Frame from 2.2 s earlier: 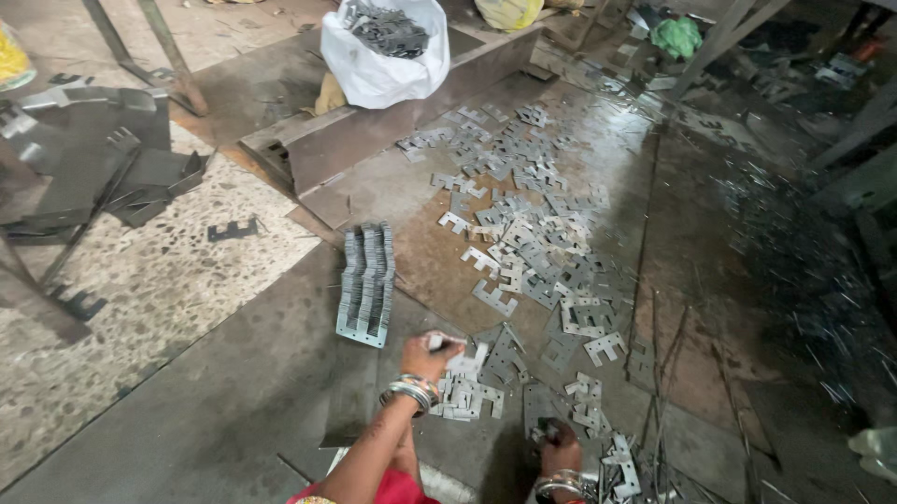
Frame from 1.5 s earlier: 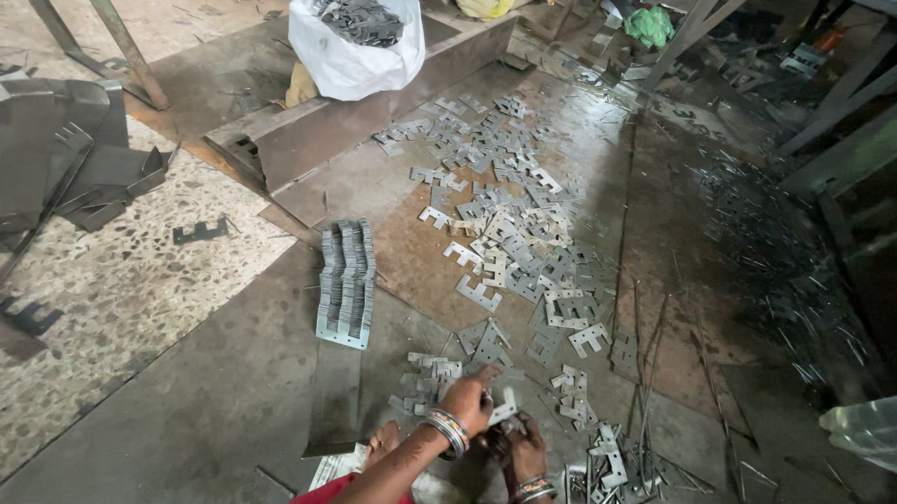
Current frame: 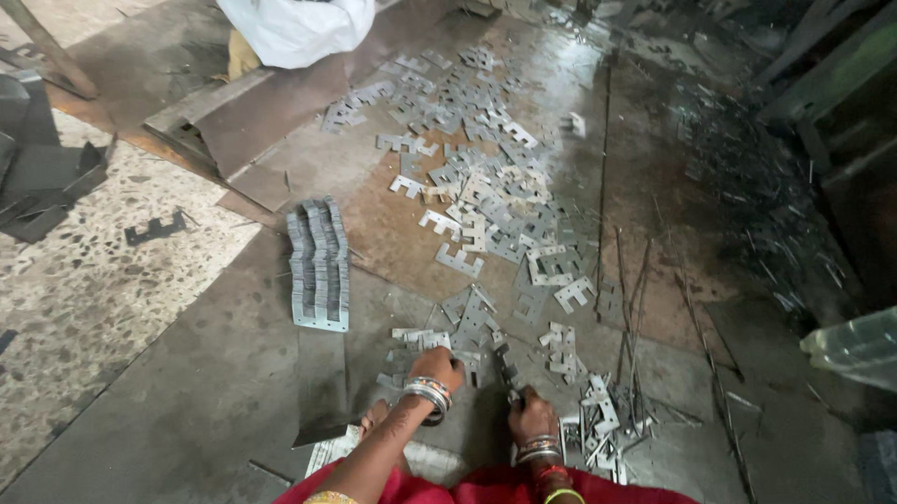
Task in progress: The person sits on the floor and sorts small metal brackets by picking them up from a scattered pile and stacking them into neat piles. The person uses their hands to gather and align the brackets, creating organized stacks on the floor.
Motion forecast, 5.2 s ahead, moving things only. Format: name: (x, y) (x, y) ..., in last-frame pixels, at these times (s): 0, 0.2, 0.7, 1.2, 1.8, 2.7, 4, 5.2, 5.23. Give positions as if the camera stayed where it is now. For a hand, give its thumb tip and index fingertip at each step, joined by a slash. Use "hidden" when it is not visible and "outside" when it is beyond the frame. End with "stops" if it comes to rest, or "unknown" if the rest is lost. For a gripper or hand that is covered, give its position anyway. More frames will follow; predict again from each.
left hand: (461, 361)/(448, 361) (461, 365)/(453, 368) (467, 371)/(457, 369) (473, 372)/(458, 373) (476, 370)/(458, 367) (475, 370)/(459, 370) (472, 370)/(457, 366) (468, 368)/(454, 364) (463, 367)/(449, 362)
right hand: (516, 399)/(522, 393) (517, 397)/(521, 388) (501, 391)/(505, 383) (501, 397)/(501, 383) (509, 397)/(513, 394) (499, 393)/(505, 382) (498, 401)/(503, 389) (507, 405)/(511, 394) (509, 404)/(514, 393)

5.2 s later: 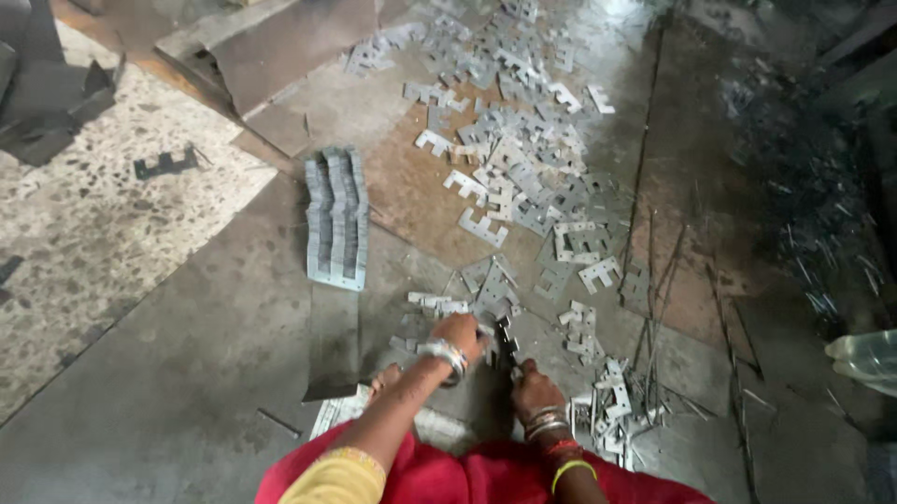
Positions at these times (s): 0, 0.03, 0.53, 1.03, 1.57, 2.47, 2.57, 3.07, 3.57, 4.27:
single E-shaped metal bracket: (506, 343) (506, 340) (526, 338) (527, 326) stops
bunch of E-shaped metal brackets: (476, 337) (472, 334) (459, 325) stops
left hand: (486, 342)/(472, 336) (481, 340)/(467, 333) (438, 296)/(430, 296) (441, 305)/(436, 301) (431, 331)/(434, 336) (346, 334)/(354, 350) (348, 335)/(356, 349) (360, 351)/(369, 362) (366, 391)/(382, 397) outside
right hand: (519, 380)/(524, 369) (521, 379)/(526, 369) (532, 371)/(550, 359) (574, 393)/(585, 379) (633, 415)/(635, 409) (583, 485)/(582, 428) (523, 462)/(523, 409) (307, 457)/(300, 406) (343, 493)/(333, 437) outside/(806, 462)

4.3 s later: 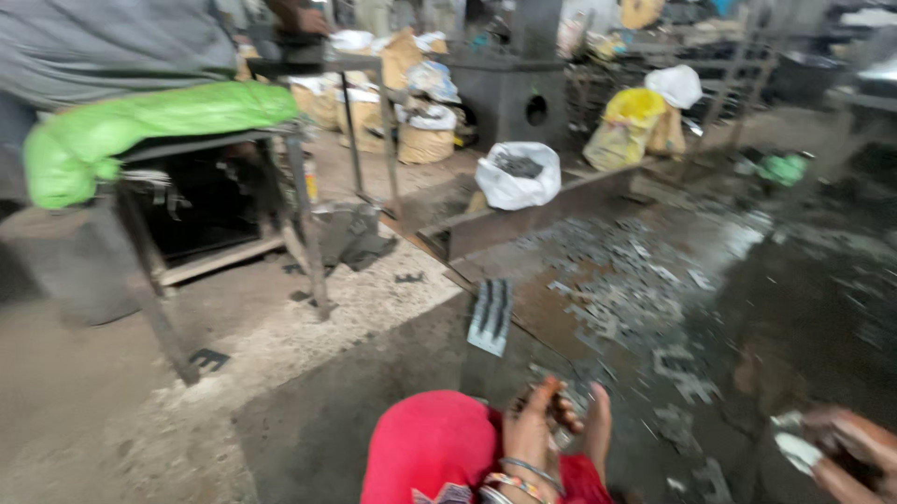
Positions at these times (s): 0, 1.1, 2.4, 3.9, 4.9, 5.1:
bunch of E-shaped metal brackets: (565, 410) (565, 410) (555, 433) (544, 427) stops
left hand: (547, 380)/(556, 388) (512, 405)/(519, 415) (546, 398)/(569, 420) (531, 388)/(553, 406) (529, 387)/(539, 396) (523, 389)/(541, 404)
right hand: (763, 441)/(753, 408) (737, 405)/(731, 392) (628, 405)/(606, 387) (606, 407)/(590, 388) (623, 408)/(612, 391) (587, 416)/(585, 401)

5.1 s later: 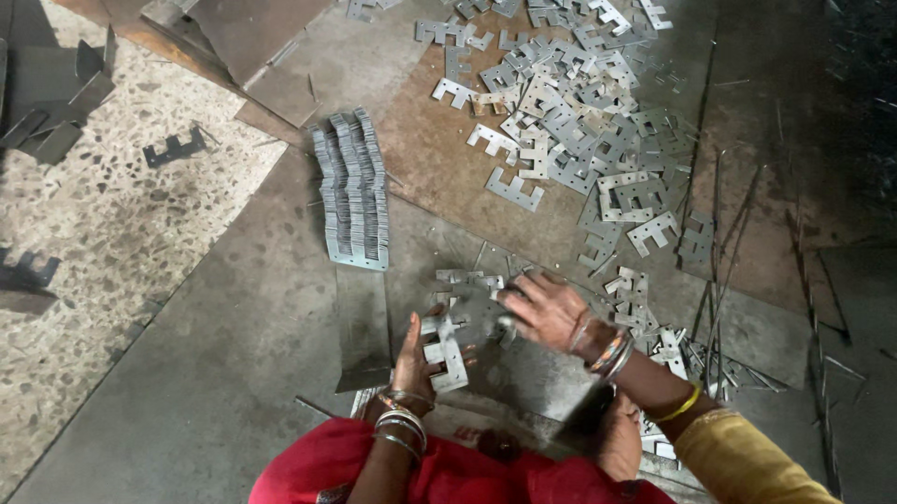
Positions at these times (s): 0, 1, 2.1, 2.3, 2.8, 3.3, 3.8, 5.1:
bunch of E-shaped metal brackets: (444, 353) (432, 348) (415, 351) (393, 329) (352, 263) (356, 258) (348, 266) (377, 275)
small bunch of E-shaped metal brackets: (462, 287) (462, 287) (462, 287) (454, 299) (468, 298) (433, 303) (357, 268) hidden
left hand: (412, 318)/(444, 315) (417, 321)/(423, 305) (419, 336)/(414, 329) (404, 329)/(383, 310) (367, 280)/(357, 239) (363, 271)/(314, 220) (305, 262)/(307, 249) (389, 306)/(371, 283)
right hand: (511, 314)/(507, 294) (509, 315)/(509, 296) (486, 299)/(475, 278) (483, 308)/(448, 298) (484, 304)/(452, 301) (456, 288)/(438, 275) (391, 264)/(379, 227) (699, 297)/(738, 282)

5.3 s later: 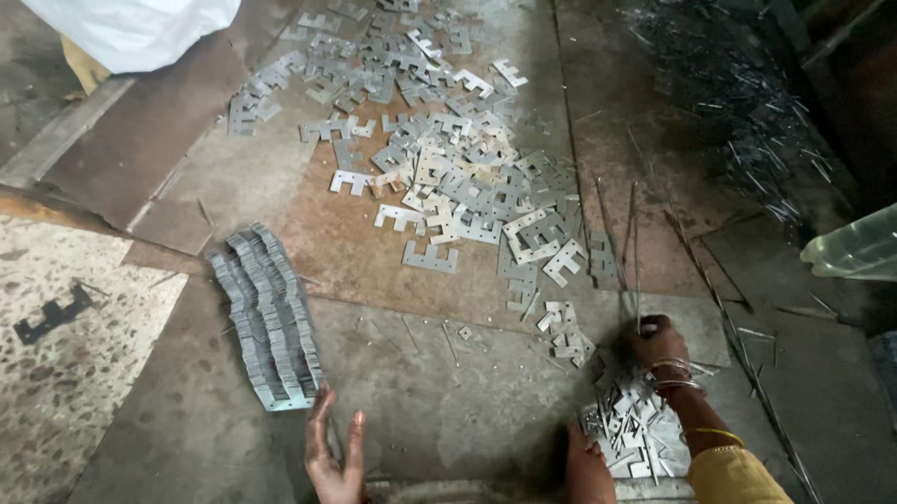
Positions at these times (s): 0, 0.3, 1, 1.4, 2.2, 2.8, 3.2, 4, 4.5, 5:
long thin metal hook rod: (635, 266) (594, 221) (531, 307) (521, 217) (589, 310) (635, 417) (595, 302) (605, 276) stops
handful of E-shaped metal brackets: hidden hidden hidden hidden (449, 338) (449, 338) (449, 338) (433, 352) (384, 396) (387, 424)
loose heap of metal brackets: (469, 192) (469, 192) (483, 237) (457, 243) (464, 275) (460, 289) (446, 285) (421, 278) stops
left hand: (355, 417)/(331, 395) (375, 419)/(363, 402) (395, 410)/(388, 403) (395, 422)/(389, 416) (406, 430)/(397, 420) (409, 439)/(399, 430) (398, 452)/(388, 441) (426, 361)/(416, 340) (349, 378)/(352, 377) (390, 408)/(372, 387)
right hand: (628, 330)/(647, 319) (597, 273)/(603, 262) (541, 358)/(537, 336) (525, 244)/(526, 225) (606, 381)/(618, 350) outside/(644, 470) (599, 351)/(608, 320) (551, 338)/(552, 314) (463, 361)/(452, 343) (450, 337)/(461, 293)

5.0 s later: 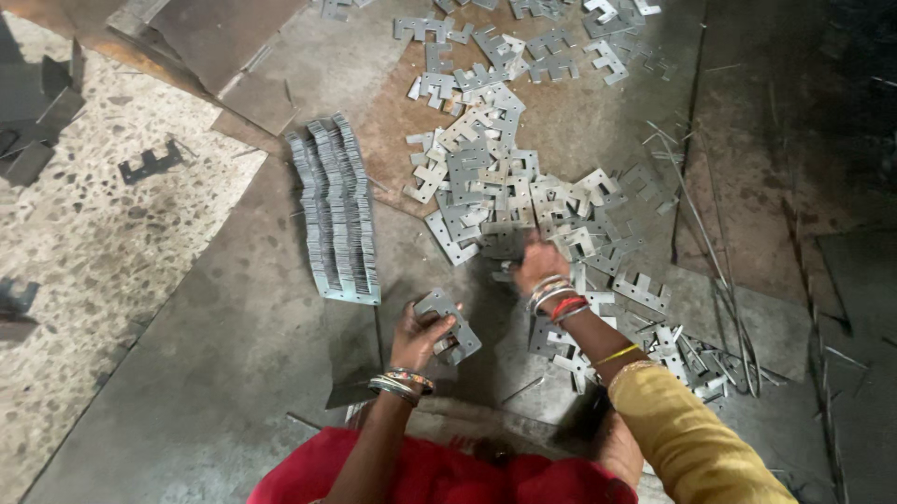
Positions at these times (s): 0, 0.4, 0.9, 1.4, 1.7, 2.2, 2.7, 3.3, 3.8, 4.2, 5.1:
handful of E-shaped metal brackets: (447, 328) (436, 337) (462, 342) (467, 351) (458, 345) (458, 342) (464, 346) (456, 345) (460, 340) (460, 333) (469, 323)
left hand: (450, 316)/(436, 294) (432, 315)/(446, 314) (466, 330)/(466, 318) (465, 330)/(473, 326) (457, 320)/(466, 319) (456, 318)/(465, 315) (446, 311)/(476, 320) (434, 313)/(469, 323) (439, 312)/(470, 323) (443, 309)/(467, 312) (473, 320)/(468, 315)
right hand: (517, 270)/(539, 231) (532, 290)/(525, 265) (578, 307)/(551, 301) (574, 296)/(543, 286) (555, 306)/(545, 280) (577, 290)/(554, 281) (562, 321)/(534, 301) (573, 270)/(561, 249) (548, 238)/(561, 230) (580, 250)/(586, 243) (517, 331)/(503, 316)

